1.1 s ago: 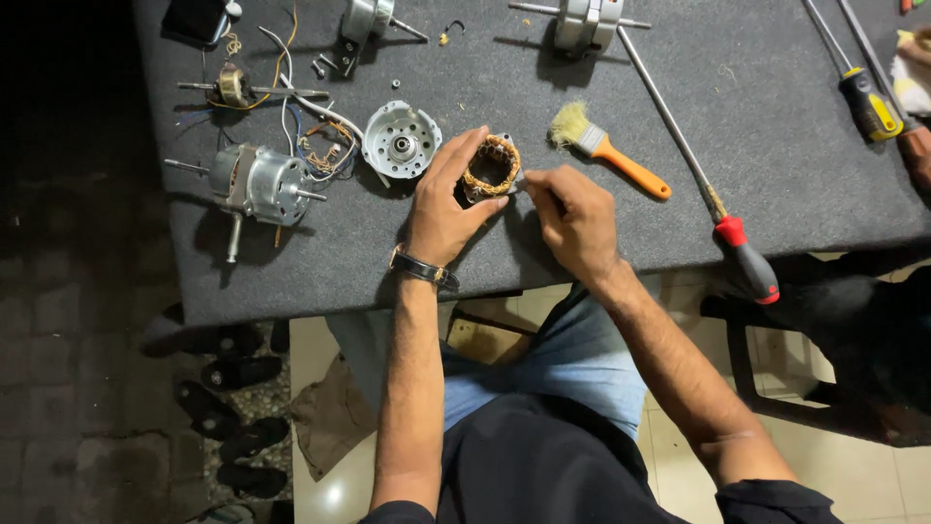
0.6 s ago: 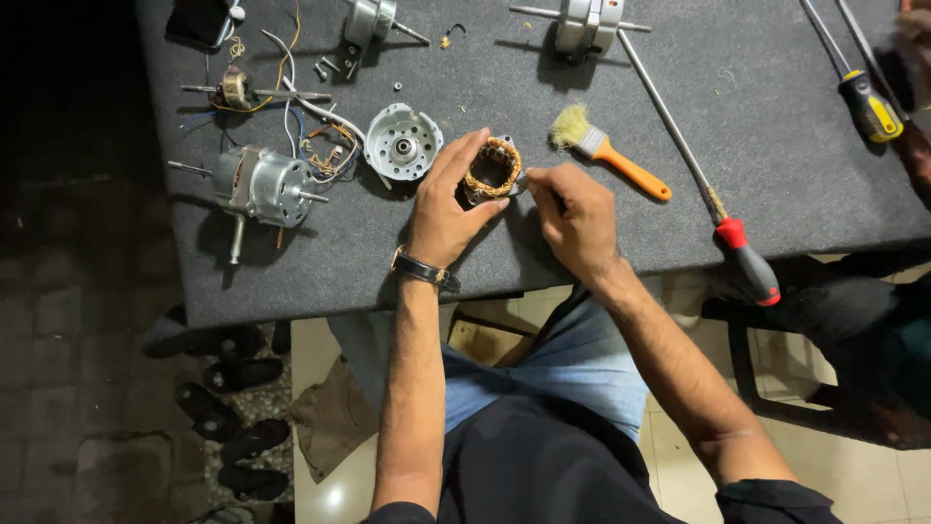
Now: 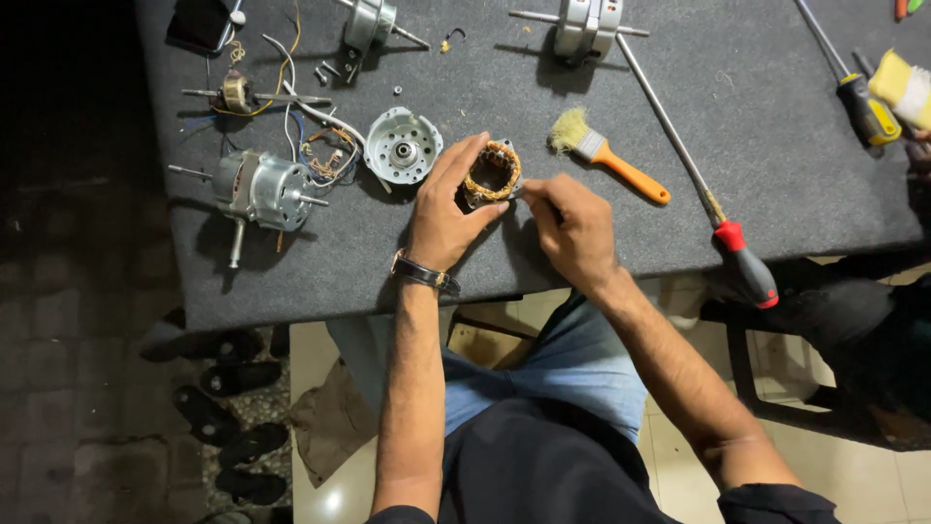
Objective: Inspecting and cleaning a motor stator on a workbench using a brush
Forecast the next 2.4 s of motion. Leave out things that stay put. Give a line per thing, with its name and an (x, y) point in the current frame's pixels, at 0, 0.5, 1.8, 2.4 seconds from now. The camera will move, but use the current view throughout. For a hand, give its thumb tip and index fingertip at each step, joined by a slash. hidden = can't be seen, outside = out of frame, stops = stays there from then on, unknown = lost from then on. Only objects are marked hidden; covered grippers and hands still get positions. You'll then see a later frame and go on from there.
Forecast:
right hand: (531, 193)/(523, 191) (531, 193)/(523, 190) (535, 185)/(529, 183) (555, 172)/(551, 164)

